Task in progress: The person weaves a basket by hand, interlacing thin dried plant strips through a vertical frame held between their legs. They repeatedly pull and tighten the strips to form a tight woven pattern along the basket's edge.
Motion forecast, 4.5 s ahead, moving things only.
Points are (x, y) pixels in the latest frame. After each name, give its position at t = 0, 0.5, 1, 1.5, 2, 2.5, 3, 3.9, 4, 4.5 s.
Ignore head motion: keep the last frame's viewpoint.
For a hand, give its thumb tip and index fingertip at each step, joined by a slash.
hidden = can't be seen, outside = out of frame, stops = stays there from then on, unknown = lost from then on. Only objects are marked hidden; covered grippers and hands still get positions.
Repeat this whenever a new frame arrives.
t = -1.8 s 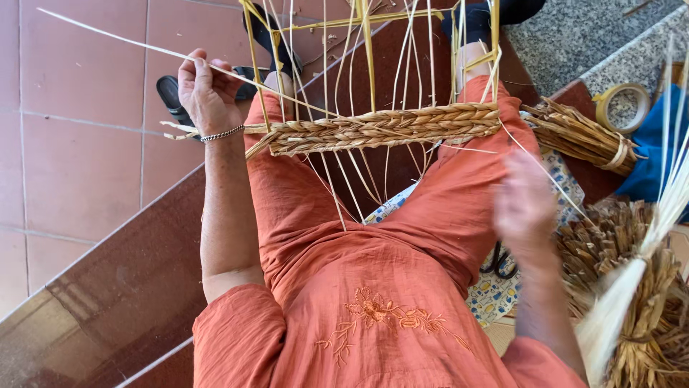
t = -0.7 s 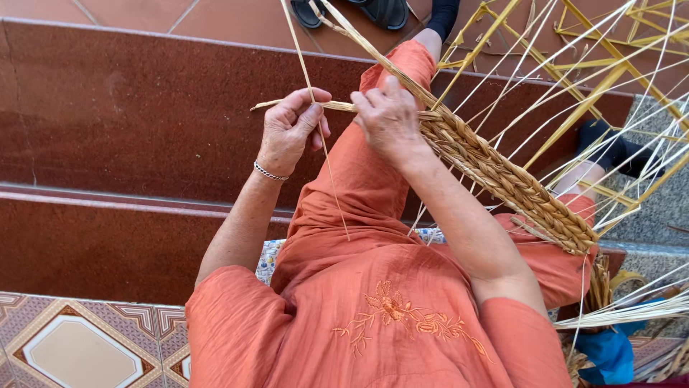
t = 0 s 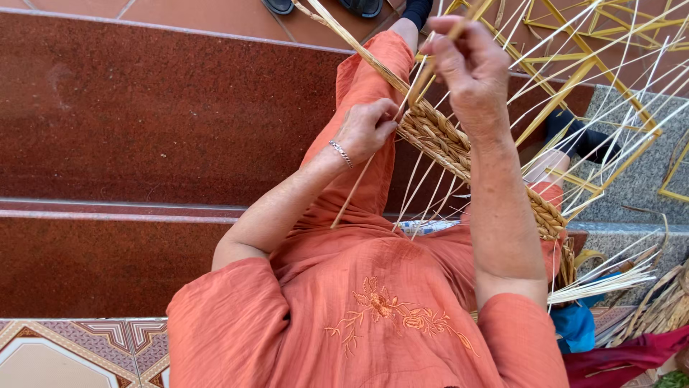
partly woven basket on yellow frame: (517, 135) (518, 135) (524, 130) (529, 124) (533, 119) (535, 126) (522, 135) (527, 136) (527, 135) (521, 135)
long thin white reed: (394, 121) (376, 148) (376, 149) (387, 135) (403, 119) (403, 122) (407, 120) (399, 128) stops
left hand: (396, 122)/(397, 112) (400, 117)/(408, 111) (408, 113)/(409, 101) (425, 78)/(416, 61) (461, 75)/(457, 80) (438, 73)/(439, 71) (446, 93)/(451, 85) (451, 96)/(460, 86) (447, 105)/(457, 96) (443, 103)/(445, 94)
right hand: (444, 38)/(436, 24) (377, 86)/(378, 66) (414, 85)/(417, 75) (447, 92)/(451, 77) (459, 88)/(446, 63) (457, 97)/(467, 97) (463, 176)/(476, 183) (459, 97)/(466, 86) (471, 103)/(485, 76) (458, 110)/(479, 117)

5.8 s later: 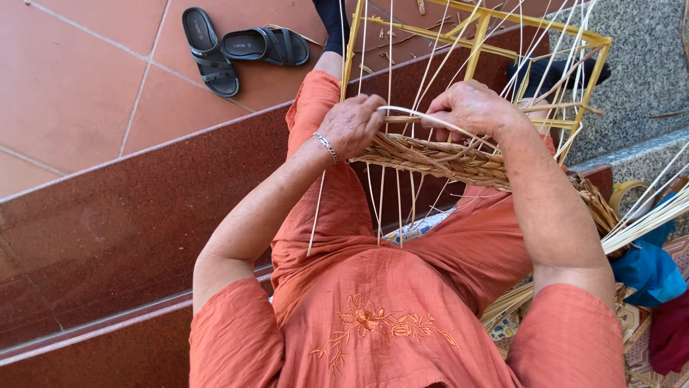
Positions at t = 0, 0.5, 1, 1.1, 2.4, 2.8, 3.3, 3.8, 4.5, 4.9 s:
long thin white reed: (325, 170) (327, 167) (360, 83) (361, 76) (346, 67) (342, 78) (344, 82) (345, 63) (345, 52) (342, 78)
left hand: (385, 115)/(379, 111) (376, 116)/(372, 105) (379, 108)/(382, 103) (384, 107)/(384, 107) (399, 125)/(396, 116) (402, 117)/(394, 110) (407, 121)/(385, 119) (367, 82)/(372, 77) (391, 53)/(381, 69) (386, 117)/(388, 106)
right hand: (424, 123)/(425, 123) (392, 132)/(410, 137) (414, 152)/(418, 144) (411, 158)/(415, 150) (402, 58)/(410, 65) (437, 108)/(445, 109) (486, 135)/(478, 119) (508, 137)/(504, 146) (505, 168)/(501, 175) (452, 138)/(468, 114)

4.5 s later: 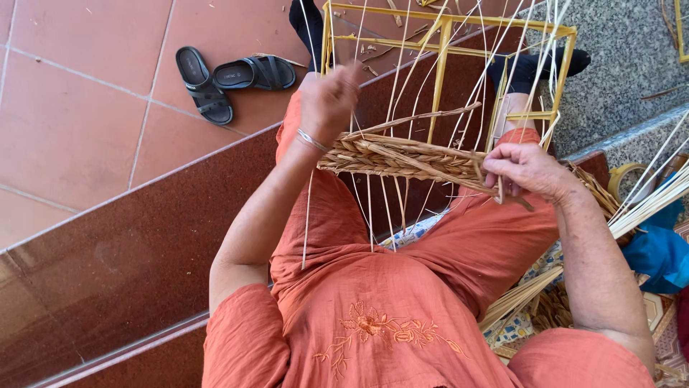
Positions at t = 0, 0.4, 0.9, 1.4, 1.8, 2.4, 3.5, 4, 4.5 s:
partly woven basket on yellow frame: (433, 116) (435, 120) (438, 116) (442, 105) (446, 105) (442, 110) (440, 127) (441, 120) (441, 120)
long thin white reed: (317, 75) (319, 98) (321, 99) (314, 54) (315, 56) (315, 88) (320, 113) stops
left hand: (358, 71)/(353, 86) (365, 129)/(365, 118) (375, 116)/(372, 106) (387, 85)/(389, 76) (387, 83)/(389, 70) (373, 119)/(373, 114) (377, 146)/(394, 129) (386, 109)/(387, 107) (386, 112)/(381, 98)
right hand: (487, 164)/(486, 172) (427, 141)/(437, 117) (389, 151)/(405, 153) outside outside (400, 166)/(406, 153) (423, 103)/(430, 106) (436, 135)/(441, 136) (407, 141)/(417, 141)

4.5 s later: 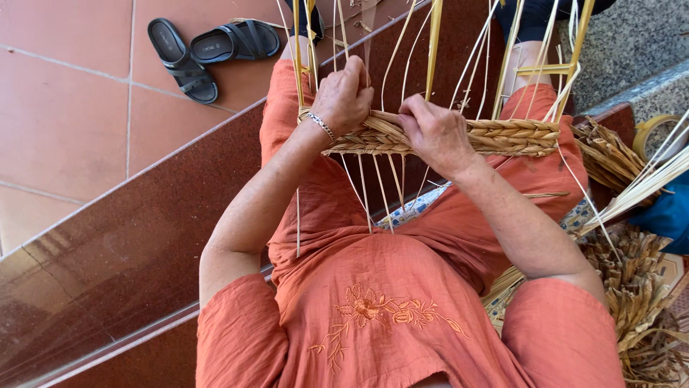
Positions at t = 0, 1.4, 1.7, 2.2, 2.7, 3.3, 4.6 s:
partly woven basket on yellow frame: (431, 88) (431, 88) (430, 88) (429, 87) (431, 88) (425, 87) (426, 71)
left hand: (371, 84)/(364, 69) (393, 108)/(389, 102) (384, 115)/(378, 109) (378, 98)/(387, 91) (392, 130)/(399, 111) (385, 111)/(396, 108) (406, 80)/(397, 68)
right hand: (396, 114)/(406, 113) (416, 107)/(423, 103) (399, 106)/(419, 105) (416, 141)/(427, 126) (431, 86)/(436, 88) (487, 73)/(507, 62) (455, 119)/(464, 120)

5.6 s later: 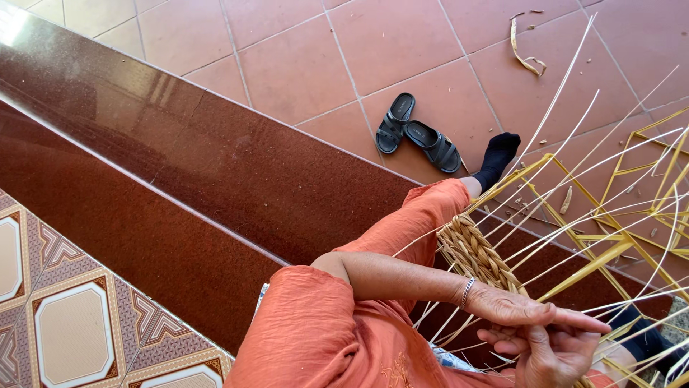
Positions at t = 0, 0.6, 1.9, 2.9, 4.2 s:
partly woven basket on yellow frame: (549, 286) (549, 286) (549, 286) (526, 317) (526, 306)
long thin white reed: hidden hidden hidden (490, 229) (466, 211)
left hand: (551, 309)/(596, 325) (564, 330)/(600, 332) (550, 382)/outside (487, 262)/(491, 262) (500, 296)/(529, 285)
right hand: (537, 309)/(548, 304) (539, 328)/(567, 324) (518, 384)/(543, 382) outside (500, 342)/(523, 347)

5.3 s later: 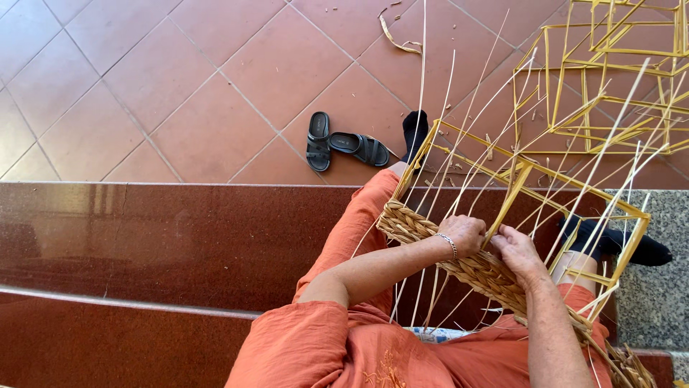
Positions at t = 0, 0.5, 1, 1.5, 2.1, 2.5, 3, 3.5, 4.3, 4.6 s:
partly woven basket on yellow frame: (501, 228) (500, 236) (499, 230) (497, 233) (503, 244) (486, 258) (491, 266) (489, 266) (493, 260) (493, 262)
tan dried plant strip: hidden hidden hidden hidden hidden hidden outside outside (596, 378) (596, 381)
left hand: (488, 240)/(483, 239) (490, 251)/(485, 246) (497, 252)/(485, 249) (493, 254)/(480, 253) (498, 259)/(486, 256) (481, 263)/(479, 255) (460, 292)/(485, 296) (455, 304)/(474, 305) (459, 301)/(480, 297) (464, 283)/(488, 274)
right hand: (486, 230)/(484, 219) (500, 242)/(510, 242) (515, 257)/(520, 242) (531, 263)/(513, 268) (526, 338)/(537, 337) outside outside outside (487, 284)/(490, 283) (483, 311)/(504, 301)

